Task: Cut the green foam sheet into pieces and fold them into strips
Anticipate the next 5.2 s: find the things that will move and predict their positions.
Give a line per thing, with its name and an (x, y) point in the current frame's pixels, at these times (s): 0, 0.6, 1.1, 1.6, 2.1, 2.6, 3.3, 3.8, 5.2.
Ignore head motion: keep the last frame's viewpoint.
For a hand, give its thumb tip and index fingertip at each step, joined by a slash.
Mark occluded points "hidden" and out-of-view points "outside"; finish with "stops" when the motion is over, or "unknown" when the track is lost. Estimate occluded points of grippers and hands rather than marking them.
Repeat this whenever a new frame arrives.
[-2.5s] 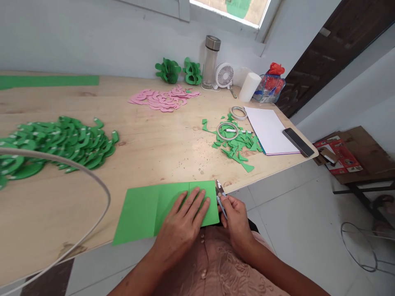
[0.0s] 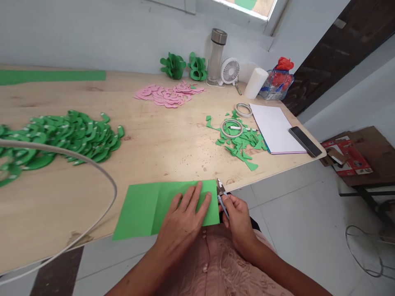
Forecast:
blue-handled thread snips: (222, 198) (222, 196) (244, 187) (243, 186) (225, 164) (222, 162) (251, 157) (214, 170) (184, 188)
large creased green sheet: (166, 208) (166, 208) (166, 209) (162, 190) (165, 188) (169, 186) (159, 187) (160, 189) (159, 185)
small green rectangular piece: hidden hidden hidden hidden hidden (207, 167) (229, 162) stops
left hand: (198, 210)/(208, 196) (202, 213)/(210, 193) (200, 212)/(211, 193) (186, 188)/(198, 167) (193, 183)/(200, 162) (191, 187)/(196, 163) (176, 200)/(185, 184) (188, 192)/(174, 174) (192, 214)/(193, 197)
right hand: (221, 193)/(222, 207) (219, 194)/(218, 202) (240, 187)/(235, 195) (244, 185)/(236, 190) (214, 171)/(217, 167) (218, 167)/(218, 160) (248, 159)/(250, 152) (213, 178)/(203, 170) (195, 197)/(182, 186)

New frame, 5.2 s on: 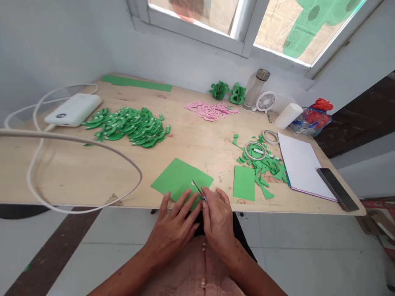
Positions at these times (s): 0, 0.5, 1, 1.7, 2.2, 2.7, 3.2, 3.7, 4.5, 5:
blue-handled thread snips: (200, 192) (210, 176) (209, 176) (225, 208) (229, 211) (226, 215) (226, 221) (225, 223) (226, 221) (227, 220)
large creased green sheet: (181, 182) (182, 181) (182, 183) (184, 183) (187, 182) (190, 181) (195, 184) (197, 185) stops
left hand: (198, 220)/(204, 204) (203, 217)/(206, 197) (185, 228)/(196, 214) (180, 202)/(195, 193) (176, 198)/(194, 194) (182, 195)/(198, 193) (196, 199)/(206, 194) (198, 200)/(207, 193) (197, 201)/(203, 192) (213, 209)/(219, 189)
right hand: (207, 203)/(199, 189) (218, 187)/(210, 174) (217, 187)/(210, 174) (224, 209)/(216, 208) (228, 212)/(222, 213) (226, 218)/(219, 219) (227, 225)/(220, 225) (225, 226)/(218, 226) (226, 225)/(221, 226) (227, 223)/(220, 223)

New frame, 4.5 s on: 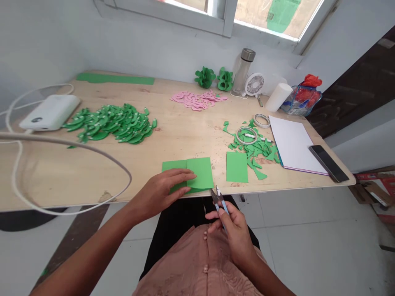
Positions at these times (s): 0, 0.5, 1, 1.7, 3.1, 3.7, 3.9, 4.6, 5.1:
large creased green sheet: (188, 175) (189, 173) (189, 175) (187, 178) (185, 185) (184, 184) (184, 184) (184, 187) (183, 188)
left hand: (188, 187)/(195, 178) (206, 193)/(211, 175) (205, 197)/(211, 182) (203, 196)/(214, 183) (196, 203)/(211, 192) (199, 201)/(209, 188) (198, 201)/(209, 188) (198, 203)/(209, 191) (196, 206)/(209, 195)
right hand: (218, 206)/(215, 208) (218, 204)/(215, 206) (222, 200)/(218, 204) (219, 202)/(216, 205) (216, 208)/(213, 210) (214, 205)/(210, 209) (216, 205)/(211, 209) (215, 201)/(212, 216) (218, 200)/(214, 213)

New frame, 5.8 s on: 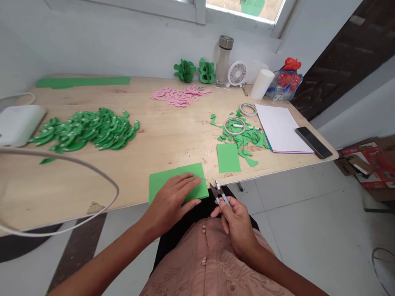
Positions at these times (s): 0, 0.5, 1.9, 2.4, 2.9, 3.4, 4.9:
blue-handled thread snips: (219, 195) (215, 199) (218, 208) (224, 205) (219, 206) (215, 200) (214, 198)
large creased green sheet: (178, 185) (178, 183) (178, 185) (178, 187) (177, 187) (178, 186) (177, 198)
left hand: (198, 198)/(202, 182) (195, 191)/(197, 190) (188, 192)/(197, 184) (176, 202)/(191, 194) (182, 194)/(188, 192) (181, 187)/(184, 185) (187, 208)/(203, 192)
right hand: (219, 197)/(217, 206) (216, 201)/(214, 209) (216, 210)/(215, 223) (224, 210)/(221, 214) (219, 207)/(218, 215) (214, 203)/(215, 214) (211, 199)/(210, 211)

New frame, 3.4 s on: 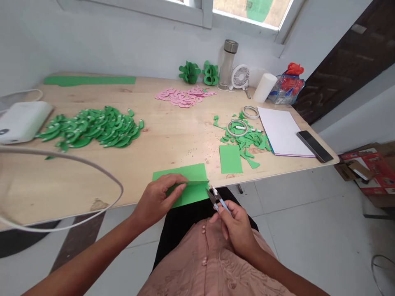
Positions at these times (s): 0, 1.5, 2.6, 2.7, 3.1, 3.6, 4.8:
blue-handled thread snips: (217, 201) (216, 198) (215, 192) (215, 193) (215, 192) (217, 188) (213, 187)
large creased green sheet: (181, 185) (180, 198) stops
left hand: (184, 186)/(187, 185) (189, 208)/(205, 192) (189, 210)/(206, 194) (191, 213)/(207, 194) (188, 214)/(206, 193) (182, 212)/(205, 195) (179, 205)/(202, 188)
right hand: (217, 203)/(217, 214) (213, 199)/(212, 211) (213, 193)/(212, 209) (213, 195)/(213, 209) (211, 194)/(210, 203) (215, 190)/(214, 204) (209, 189)/(206, 198)

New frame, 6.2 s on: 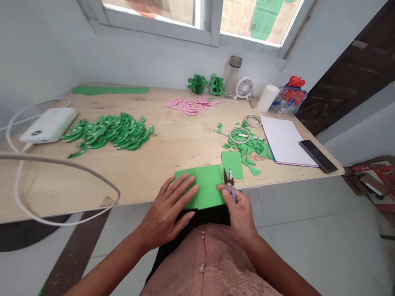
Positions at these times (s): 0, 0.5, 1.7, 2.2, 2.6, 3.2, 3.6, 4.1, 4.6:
blue-handled thread snips: (230, 184) (239, 162) (237, 171) (235, 165) (242, 160) (232, 163) (224, 155) (223, 153) (227, 148)
large creased green sheet: (193, 187) (203, 165) (192, 175) (204, 189) (211, 185) (203, 186) (199, 179) (201, 174) (208, 174)
small green rectangular piece: (211, 186) (222, 164) (224, 155) stops
left hand: (189, 210)/(201, 190) (202, 183)/(205, 166) (194, 188)/(189, 175) (198, 200)/(198, 179) (202, 211)/(204, 184) (199, 169)/(196, 169) (190, 159)/(191, 165) (193, 157)/(194, 164) (202, 167)/(201, 180)
right hand: (222, 188)/(216, 188) (232, 166)/(226, 167) (222, 176)/(225, 168) (221, 173)/(223, 165) (230, 166)/(229, 161) (217, 170)/(219, 162) (210, 163)/(212, 157) (211, 159)/(213, 154) (214, 153)/(216, 149)

